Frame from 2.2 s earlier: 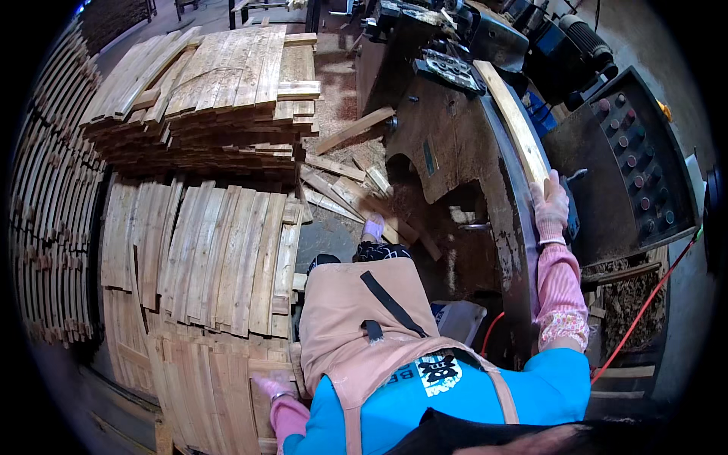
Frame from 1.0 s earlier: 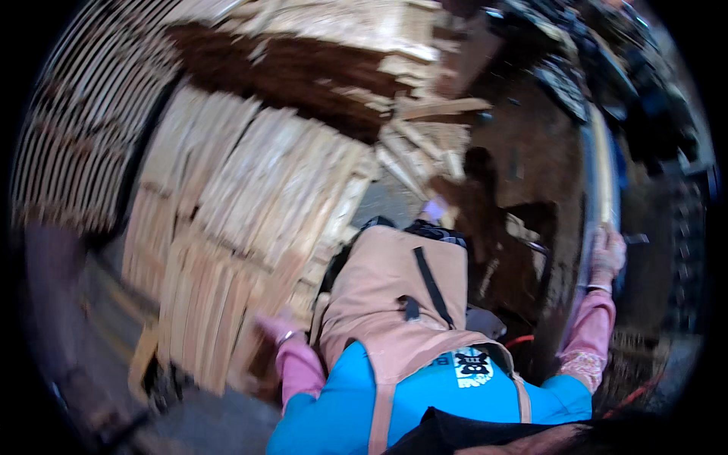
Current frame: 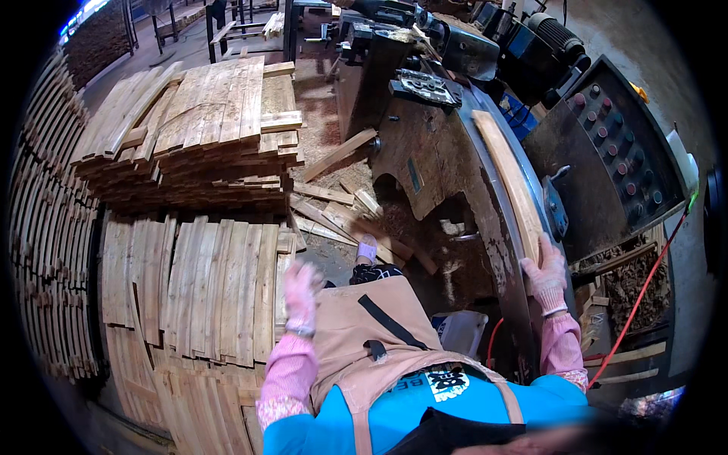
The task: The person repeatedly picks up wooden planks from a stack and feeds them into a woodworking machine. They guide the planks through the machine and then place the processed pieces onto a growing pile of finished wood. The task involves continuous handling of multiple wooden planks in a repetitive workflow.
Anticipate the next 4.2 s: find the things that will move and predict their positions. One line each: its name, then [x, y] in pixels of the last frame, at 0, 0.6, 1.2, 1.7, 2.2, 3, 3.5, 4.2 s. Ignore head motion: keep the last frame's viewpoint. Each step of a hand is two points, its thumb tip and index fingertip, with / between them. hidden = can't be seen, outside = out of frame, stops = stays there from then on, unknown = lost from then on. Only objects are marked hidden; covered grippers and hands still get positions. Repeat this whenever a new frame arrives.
tan wooden plank: [510, 182] [494, 102] [486, 123] [481, 107] hidden hidden hidden hidden
tan wooden plank: hidden hidden [257, 384] [297, 183] [518, 148] [507, 162] [483, 119] hidden
pale wooden plank: hidden hidden hidden hidden hidden [222, 427] [209, 353] [514, 159]
left hand: [309, 268]/[306, 262] [234, 423]/[244, 422] [250, 387]/[255, 372] [347, 205]/[338, 199] [285, 295]/[286, 299] [220, 420]/[229, 435] [215, 340]/[217, 340] [305, 273]/[299, 268]
right hand: [525, 259]/[543, 228] [506, 171]/[519, 152] [508, 167]/[514, 155] [411, 241]/[397, 199] [528, 224]/[543, 200] [532, 232]/[539, 215] [447, 154]/[448, 138] [528, 233]/[543, 207]

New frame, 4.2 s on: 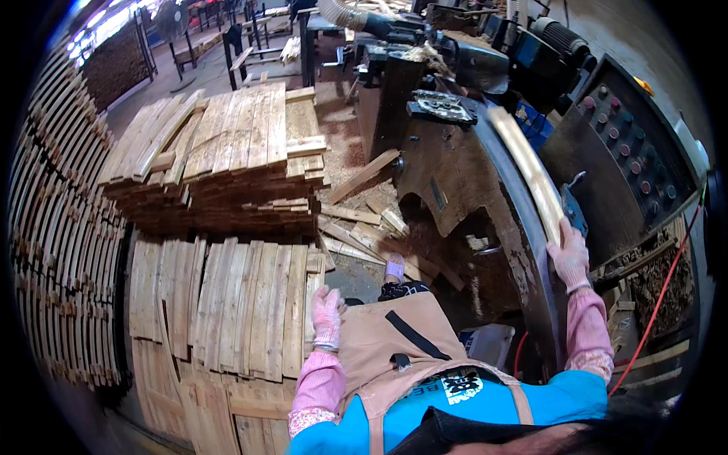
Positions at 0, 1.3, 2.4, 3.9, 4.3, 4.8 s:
pale wooden plank: [531, 171] [519, 165] [489, 132] hidden hidden hidden
pale wooden plank: hidden outside [243, 261] [559, 136] [507, 70] [527, 180]
tan wooden plank: [262, 406] [262, 406] [262, 406] [262, 406] [224, 398] [227, 402]
left hand: [336, 291]/[329, 286] outside [322, 308]/[297, 303] [288, 389]/[265, 396] [280, 399]/[255, 409] [287, 402]/[275, 405]
right hand: [549, 243]/[563, 216] [551, 212]/[556, 199] [416, 251]/[402, 216] [560, 218]/[576, 202] [511, 129]/[527, 119] [557, 241]/[565, 228]

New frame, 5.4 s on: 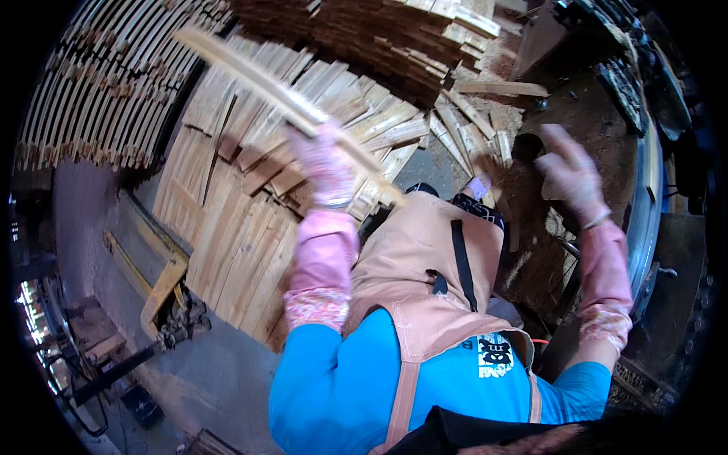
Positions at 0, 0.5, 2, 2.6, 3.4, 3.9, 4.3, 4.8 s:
tan wooden plank: [287, 108] [651, 191] [645, 226] [659, 147] hidden hidden hidden hidden
pair of yellowish wooden planks: [347, 139] [347, 139] [378, 133] [478, 52] [683, 174] [651, 199] [651, 191] [649, 127]
tan wooden plank: [292, 131] [292, 131] [292, 131] [292, 131] [292, 131] [299, 134] [310, 131] [392, 74]
left hand: [327, 126]/[295, 115] [486, 164]/[480, 140] [341, 174]/[330, 150] [462, 82]/[462, 83] [406, 143]/[390, 129] [317, 146]/[292, 125] [310, 136]/[288, 132] [402, 90]/[385, 86]
right hand: [554, 162]/[557, 130] [599, 310]/[632, 295] [617, 304]/[632, 301] [552, 164]/[564, 133] [647, 235]/[666, 235] [627, 291]/[640, 281] [640, 269]/[646, 265] [532, 163]/[540, 129]

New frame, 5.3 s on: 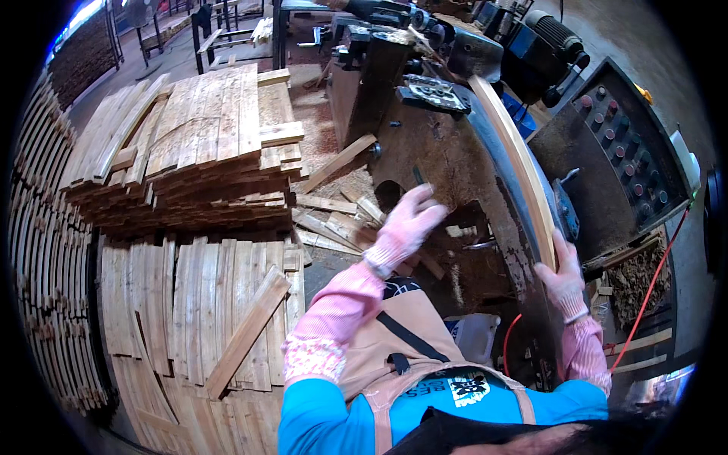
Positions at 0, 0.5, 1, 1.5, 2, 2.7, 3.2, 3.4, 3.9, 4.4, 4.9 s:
tan wooden plank: [523, 165] [499, 77] [523, 176] [490, 119] hidden hidden hidden hidden hidden hidden hidden
reddish wooden plank: [247, 333] [247, 333] [253, 338] [237, 268] [469, 138] [502, 133] hidden hidden hidden hidden hidden
pale wooden planks: hidden hidden hidden hidden [298, 317] [259, 252] [500, 142] [535, 185] [498, 96] [515, 160] [488, 126]
pale wooden plank: hidden hidden hidden hidden hidden hidden hidden hidden [293, 302] [327, 283] [333, 161]
left hand: [436, 209]/[430, 197] [301, 282]/[275, 270] [261, 354]/[242, 342] [248, 304]/[225, 294] [386, 202]/[371, 182] [271, 308]/[261, 297] [377, 241]/[361, 221] [320, 305]/[299, 292] [304, 335]/[283, 320] [318, 326]/[305, 312] [374, 187]/[348, 165]
right hand: [537, 270]/[554, 232] [508, 139]/[521, 124] [555, 246]/[563, 228] [490, 148]/[493, 134] [486, 228]/[490, 179] [454, 149]/[450, 138] [524, 255]/[538, 209] [549, 264]/[565, 235] [514, 161]/[526, 138] [548, 227]/[552, 217] [426, 248]/[419, 199]

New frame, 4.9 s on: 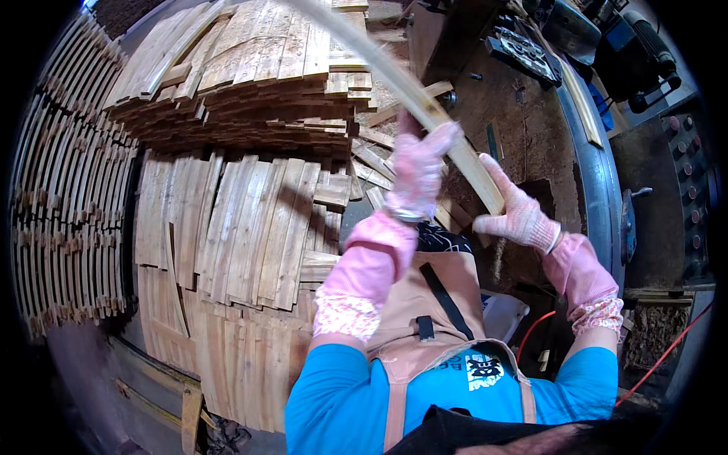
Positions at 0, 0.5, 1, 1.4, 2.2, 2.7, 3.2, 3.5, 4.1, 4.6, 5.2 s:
pale wooden plank: [409, 93] [605, 202] [588, 58] [599, 184] [583, 89] hidden hidden hidden hidden hidden hidden
pale wooden planks: [296, 233] [296, 233] [298, 224] [296, 223] [509, 93] [626, 108] [587, 125] [592, 157] [577, 109] hidden hidden
pale wooden planks: hidden hidden hidden hidden [282, 231] [282, 231] [282, 228] [277, 227] [322, 151] [601, 176] [592, 77]
left hand: [450, 131]/[424, 101] [310, 243]/[281, 230] [299, 260]/[275, 236] [295, 255]/[278, 238] [518, 167]/[499, 126] [352, 261]/[336, 252] [286, 293]/[261, 275] [279, 292]/[263, 275] [412, 240]/[393, 206] [281, 257]/[259, 244] [260, 296]/[237, 273]
right hand: [489, 211]/[493, 157] [592, 288]/[617, 265] [593, 135]/[609, 122] [604, 270]/[616, 256] [519, 215]/[540, 157] [611, 189]/[626, 175] [605, 204]/[613, 188] [611, 234]/[622, 220] [464, 209]/[462, 151] [597, 264]/[619, 239] [597, 160]/[609, 149]

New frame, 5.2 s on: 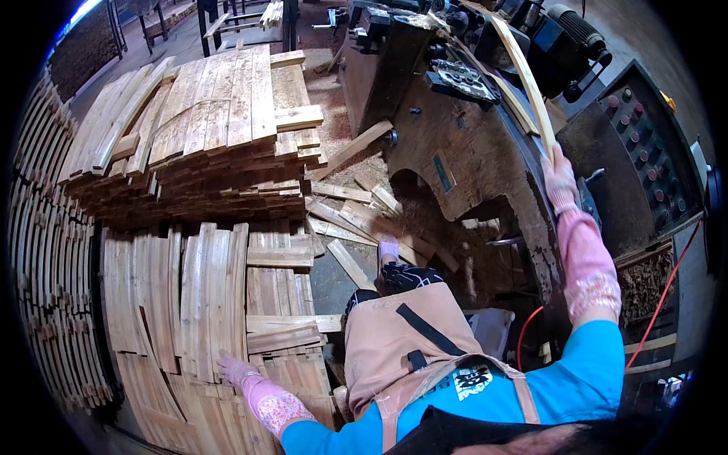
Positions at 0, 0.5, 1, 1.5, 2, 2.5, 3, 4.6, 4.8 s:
pale wooden planks: [528, 85] [537, 139] [510, 98] hidden hidden hidden hidden hidden hidden
pale wooden planks: [238, 298] [233, 293] [209, 362] [333, 188] [562, 181] [533, 84] [543, 155] [519, 110] hidden
pale wooden plank: hidden hidden [273, 311] [273, 311] [273, 311] [267, 287] [274, 275] [532, 76] [542, 135]
left hand: [247, 371]/[218, 352] [253, 368]/[237, 359] [243, 432]/[224, 425] [421, 303]/[393, 270] [345, 278]/[318, 261] [272, 324]/[251, 322] [283, 328]/[264, 324] [285, 284]/[266, 284] [261, 314]/[235, 313]
right hand: [545, 161]/[555, 147] [565, 200]/[568, 189] [517, 117]/[519, 112] [459, 264]/[451, 202] [569, 262]/[584, 233] [546, 159]/[556, 142] [571, 226]/[575, 216] [555, 157]/[564, 135] [570, 219]/[581, 192]

